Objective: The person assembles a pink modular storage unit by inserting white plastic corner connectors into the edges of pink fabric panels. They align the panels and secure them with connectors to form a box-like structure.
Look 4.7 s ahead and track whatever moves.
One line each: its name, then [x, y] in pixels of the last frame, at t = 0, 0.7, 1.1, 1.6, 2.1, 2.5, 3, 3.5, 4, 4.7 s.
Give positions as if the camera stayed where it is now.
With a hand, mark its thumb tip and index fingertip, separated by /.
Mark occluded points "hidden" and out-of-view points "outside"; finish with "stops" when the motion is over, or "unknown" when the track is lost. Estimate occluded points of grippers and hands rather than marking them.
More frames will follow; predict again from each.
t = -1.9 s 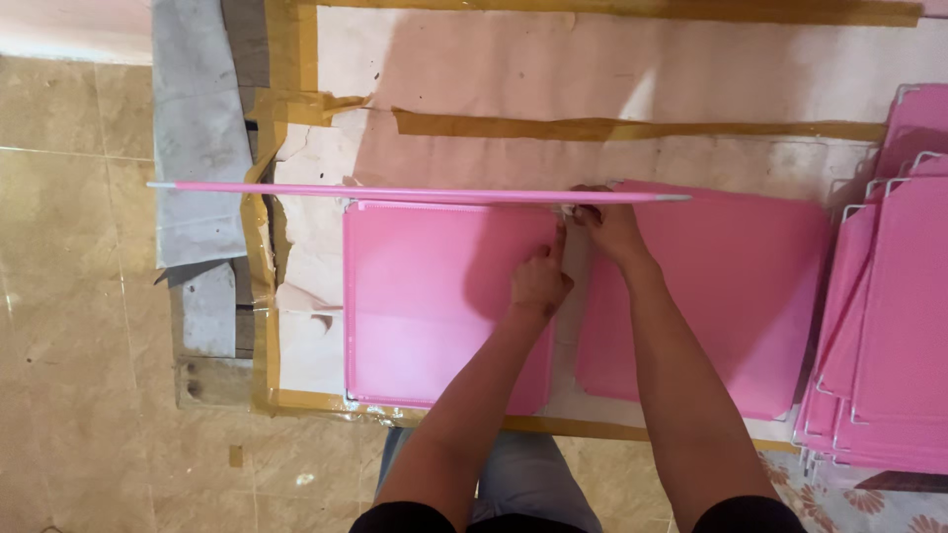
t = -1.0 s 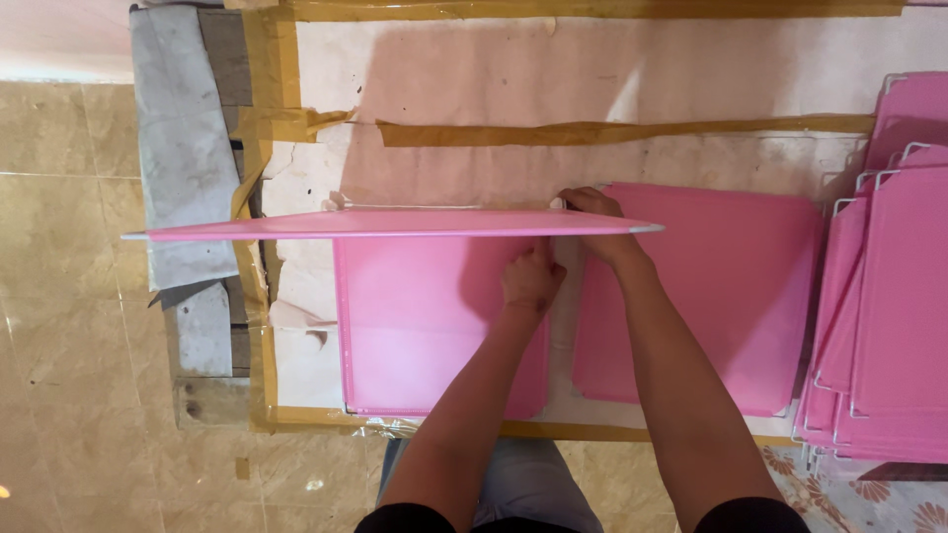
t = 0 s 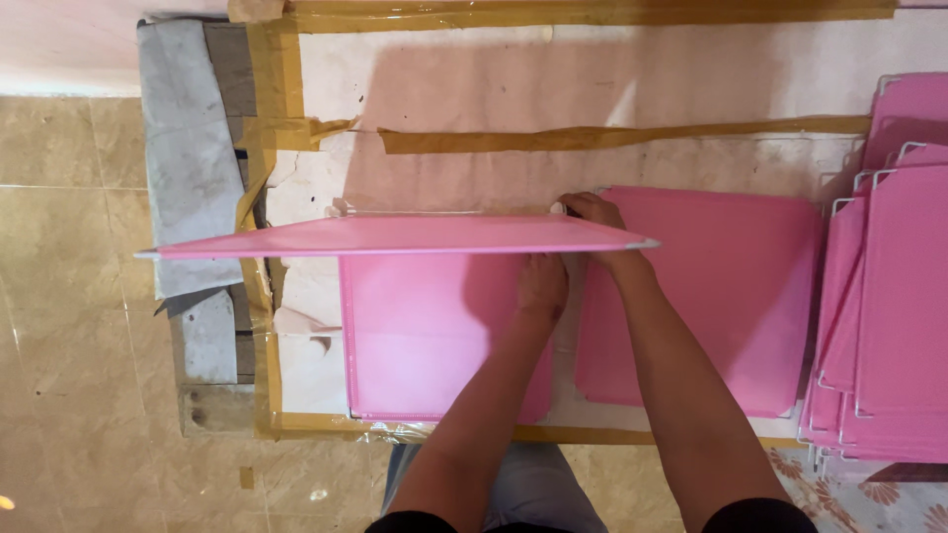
pink fabric panel: [427, 235] [426, 233] [431, 212] [446, 194] [454, 201] [470, 193] [475, 222] [475, 205] stops
white round plastic connector: [557, 209] [559, 210] [557, 196] [553, 242] stops
left hand: [558, 264]/[550, 253] [554, 267]/[551, 257] [564, 252]/[547, 245] [287, 241]/[239, 195] [288, 234]/[273, 212] [306, 239]/[289, 204] [333, 265]/[316, 213] [370, 319]/[365, 294] [368, 311]/[362, 289] [364, 312]/[369, 293]
right hand: [561, 220]/[562, 201] [560, 219]/[562, 206] [565, 203]/[559, 188] [579, 195]/[583, 189] [586, 204]/[583, 200] [590, 211]/[614, 179] [486, 315]/[483, 286] [468, 337]/[458, 310] [466, 339]/[459, 315] [471, 339]/[465, 316]

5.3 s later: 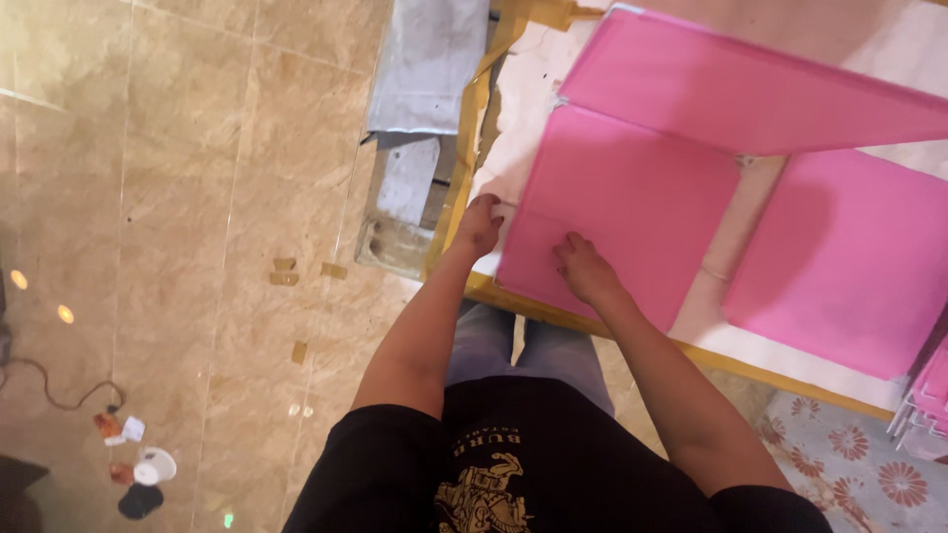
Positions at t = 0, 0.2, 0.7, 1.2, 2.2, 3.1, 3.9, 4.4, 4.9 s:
pink fabric panel: [619, 222] [619, 222] [619, 222] [635, 216] [641, 221] [640, 220] [636, 214] stops
white round plastic connector: hidden hidden [496, 255] [495, 261] [498, 266] [495, 274] [501, 283] stops
left hand: [500, 217]/[497, 199] [500, 232]/[504, 214] [492, 260]/[495, 240] [491, 269]/[494, 250] [491, 273]/[498, 255] [492, 277]/[496, 261] [498, 297]/[504, 274] stops
right hand: [563, 270]/[557, 248] [551, 277]/[540, 252] [528, 294]/[508, 261] [521, 286]/[501, 256] [518, 285]/[500, 259] [513, 268]/[515, 270] stops

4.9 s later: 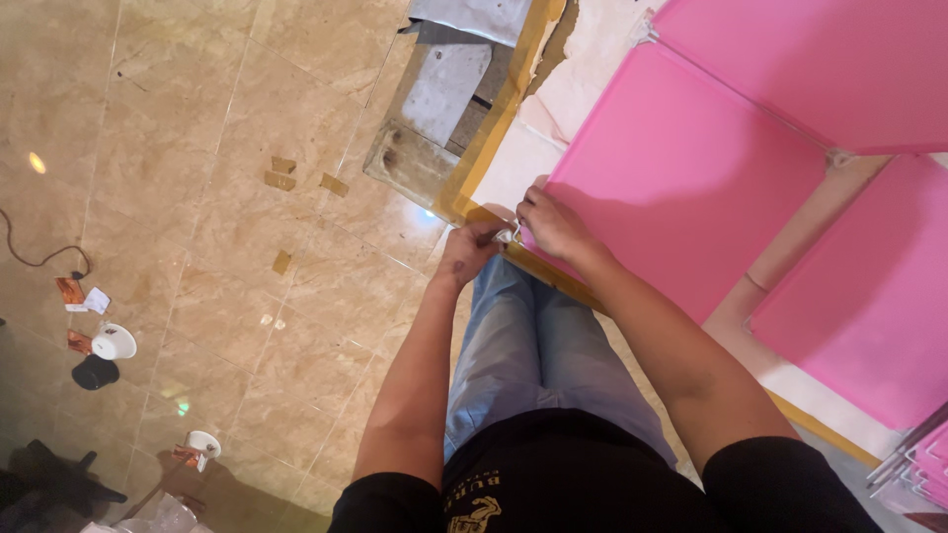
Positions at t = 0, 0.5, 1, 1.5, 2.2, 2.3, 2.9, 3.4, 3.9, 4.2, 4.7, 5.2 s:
pink fabric panel: [681, 184] [681, 182] [678, 182] [679, 183] [678, 182] [676, 182] [685, 187] [686, 188] [673, 199] [661, 210] stops
pink fabric panel: [874, 289] [874, 289] [874, 289] [874, 289] [874, 289] [874, 289] [874, 289] [874, 289] [874, 289] [874, 289] [869, 306] [887, 319]
white round plastic connector: [504, 235] [504, 235] [505, 237] [508, 237] [511, 234] [511, 233] [518, 221] [514, 223] hidden hidden hidden [492, 240]
left hand: [503, 248]/[509, 227] [501, 248]/[503, 228] [503, 247]/[502, 230] [505, 247]/[505, 231] [507, 242]/[506, 230] [508, 238]/[506, 229] [509, 227]/[505, 222] [504, 226]/[501, 217] [503, 226]/[493, 220] [514, 232]/[508, 210] [559, 225]/[558, 193] [637, 263]/[635, 238]
right hand: [525, 223]/[523, 222] [528, 225]/[523, 225] [527, 226]/[523, 226] [526, 225]/[523, 226] [533, 213]/[526, 202] [584, 209]/[586, 195] [706, 277]/[730, 270] [701, 277]/[728, 268] [698, 282]/[720, 274] [693, 295]/[727, 290] [771, 353]/[781, 370] [774, 340]/[779, 324]

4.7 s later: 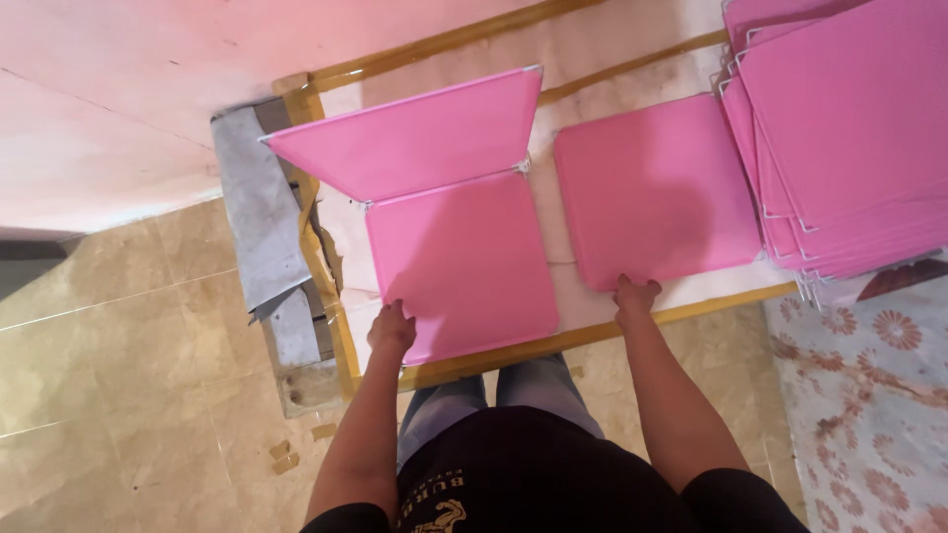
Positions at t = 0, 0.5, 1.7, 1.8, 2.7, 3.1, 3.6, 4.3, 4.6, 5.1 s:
pink fabric panel: [658, 192] [639, 197] [632, 176] stops
white round plastic connector: hidden hidden [559, 303] [553, 308] [545, 332] stops
left hand: [413, 319]/[400, 302] [479, 298]/[470, 284] [503, 344]/[501, 333] [504, 344]/[504, 332] [503, 349]/[519, 322] [515, 324]/[519, 304] stops
right hand: [621, 273]/[649, 276] [596, 266]/[593, 255] [566, 312]/[562, 294] [559, 318]/[554, 299] [545, 342]/[544, 323] stops

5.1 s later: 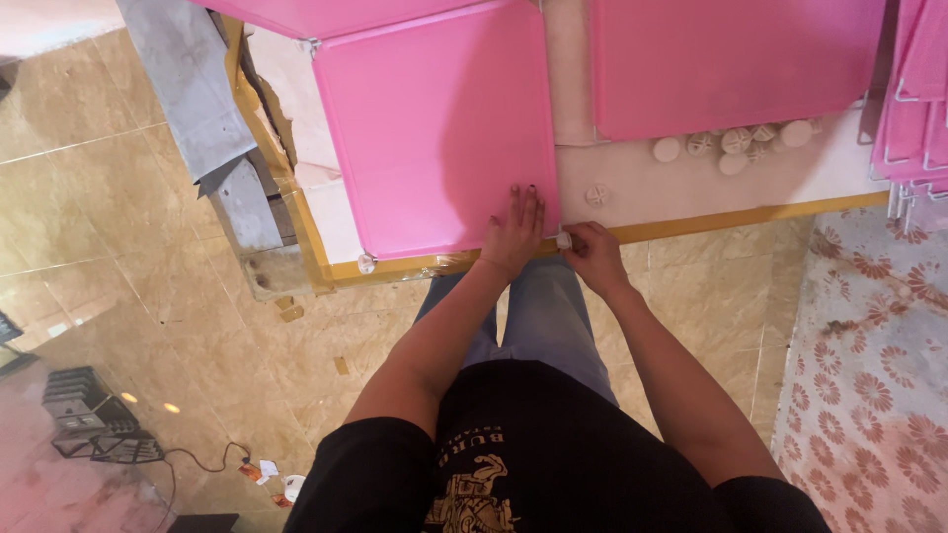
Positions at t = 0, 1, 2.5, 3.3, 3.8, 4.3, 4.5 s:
pink fabric panel: [732, 52] [732, 52] [732, 52] [737, 17] [792, 39] [673, 126] [664, 118]
left hand: [529, 224]/[537, 197] [541, 248]/[556, 232] [520, 236]/[533, 217] [511, 218]/[512, 198] [523, 183]/[523, 148] [493, 210]/[510, 189] [495, 215]/[510, 192]
right hand: [565, 250]/[564, 229] [567, 250]/[571, 229] [653, 151]/[656, 147] [662, 98]/[665, 67] [645, 184]/[648, 166] [601, 239]/[614, 213] [601, 232]/[607, 209]

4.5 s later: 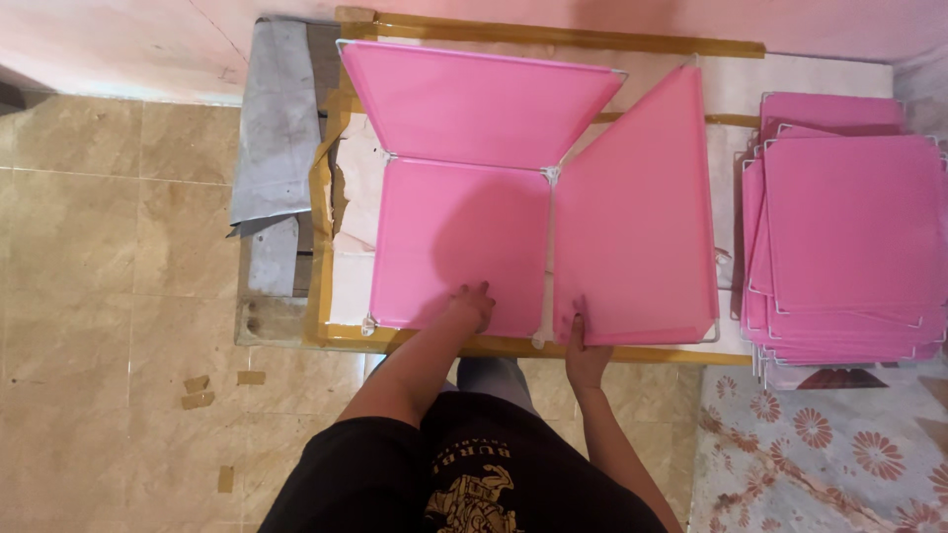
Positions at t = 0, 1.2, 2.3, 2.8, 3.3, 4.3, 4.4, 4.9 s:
pink fabric panel: [637, 222] [624, 218] [605, 237] [599, 236] [628, 252] [601, 240] [603, 243] [615, 240]
left hand: [480, 317]/[491, 305] [476, 325]/[490, 311] [656, 95]/[641, 72] [652, 75]/[626, 79] [657, 91]/[633, 90] [635, 81]/[622, 94] [638, 88]/[619, 96] [599, 141]/[616, 110]
right hand: [578, 316]/[582, 302] [578, 315]/[580, 300] [557, 320]/[562, 303] [539, 326]/[551, 303] [627, 147]/[648, 115] [604, 179]/[629, 145] [604, 238]/[628, 193] [620, 278]/[642, 229]

